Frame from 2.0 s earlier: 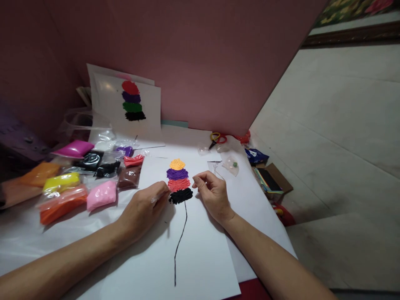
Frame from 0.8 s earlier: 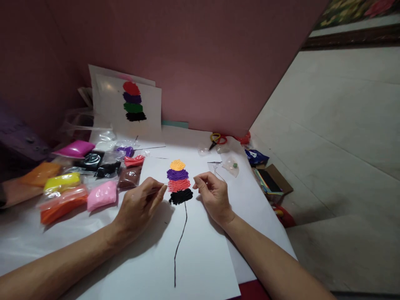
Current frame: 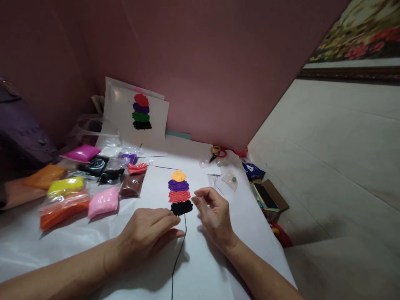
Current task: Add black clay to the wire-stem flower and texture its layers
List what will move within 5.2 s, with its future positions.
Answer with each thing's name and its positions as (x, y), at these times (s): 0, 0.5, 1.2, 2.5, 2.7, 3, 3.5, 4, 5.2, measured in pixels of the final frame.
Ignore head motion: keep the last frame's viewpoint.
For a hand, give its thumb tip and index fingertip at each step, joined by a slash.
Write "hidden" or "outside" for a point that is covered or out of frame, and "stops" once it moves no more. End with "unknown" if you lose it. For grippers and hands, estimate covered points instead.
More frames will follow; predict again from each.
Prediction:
clear plastic fork: (201, 201) (201, 192) (198, 195) (198, 195) (199, 194) (198, 195) (198, 193) stops
left hand: (179, 229)/(179, 227) (180, 235)/(176, 246) stops
right hand: (195, 196)/(194, 198) (190, 193)/(187, 196) (187, 196)/(184, 193) (188, 196)/(184, 193) (189, 195)/(186, 191) (187, 196)/(184, 191) (187, 194)/(185, 196) (185, 194)/(184, 198) (186, 192)/(186, 202)

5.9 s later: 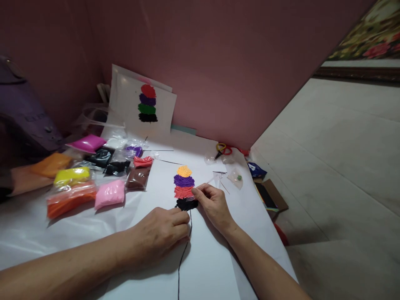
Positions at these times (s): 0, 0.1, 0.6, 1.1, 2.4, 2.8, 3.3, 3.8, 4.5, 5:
right hand: (193, 189)/(193, 197) (192, 189)/(192, 197) (194, 188)/(196, 199) (192, 190)/(193, 199) (195, 188)/(195, 196) (195, 190)/(195, 198) (193, 189)/(194, 198) (193, 189)/(194, 200) (202, 187)/(203, 197) (201, 190)/(203, 200)

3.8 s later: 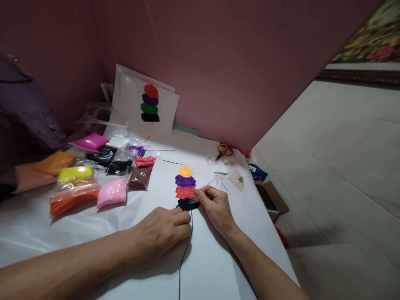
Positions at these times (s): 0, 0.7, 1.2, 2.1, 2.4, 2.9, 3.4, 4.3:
right hand: (195, 189)/(196, 200) (203, 188)/(205, 198) (202, 191)/(204, 201) (201, 190)/(202, 200) (198, 193)/(199, 200) (200, 191)/(201, 202) (202, 189)/(205, 201) (203, 188)/(207, 202)

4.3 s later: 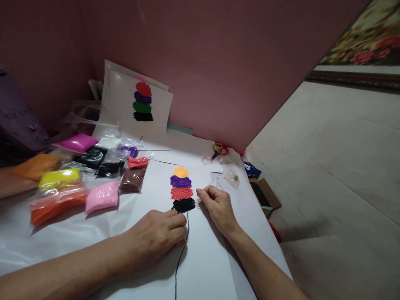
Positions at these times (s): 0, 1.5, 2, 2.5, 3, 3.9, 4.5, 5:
right hand: (198, 189)/(203, 203) (201, 188)/(203, 198) (198, 193)/(201, 201) (198, 192)/(201, 202) (199, 190)/(205, 203) (198, 191)/(204, 204) (195, 196)/(198, 207) (195, 198)/(198, 209)

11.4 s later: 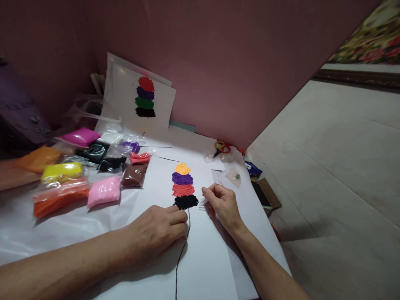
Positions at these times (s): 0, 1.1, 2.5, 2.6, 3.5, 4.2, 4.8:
clear plastic fork: (211, 191) (210, 191) (212, 187) (212, 187) (218, 184) stops
left hand: (183, 227)/(178, 240) (181, 226)/(177, 240) (181, 227)/(177, 240) (181, 227)/(177, 241) (177, 213)/(175, 222) (161, 199)/(167, 208) (164, 196)/(162, 208)
right hand: (202, 187)/(208, 200) (201, 188)/(208, 202) (201, 187)/(204, 197) (201, 187)/(203, 197) (211, 177)/(208, 188) (216, 176)/(209, 182) (213, 177)/(207, 183)

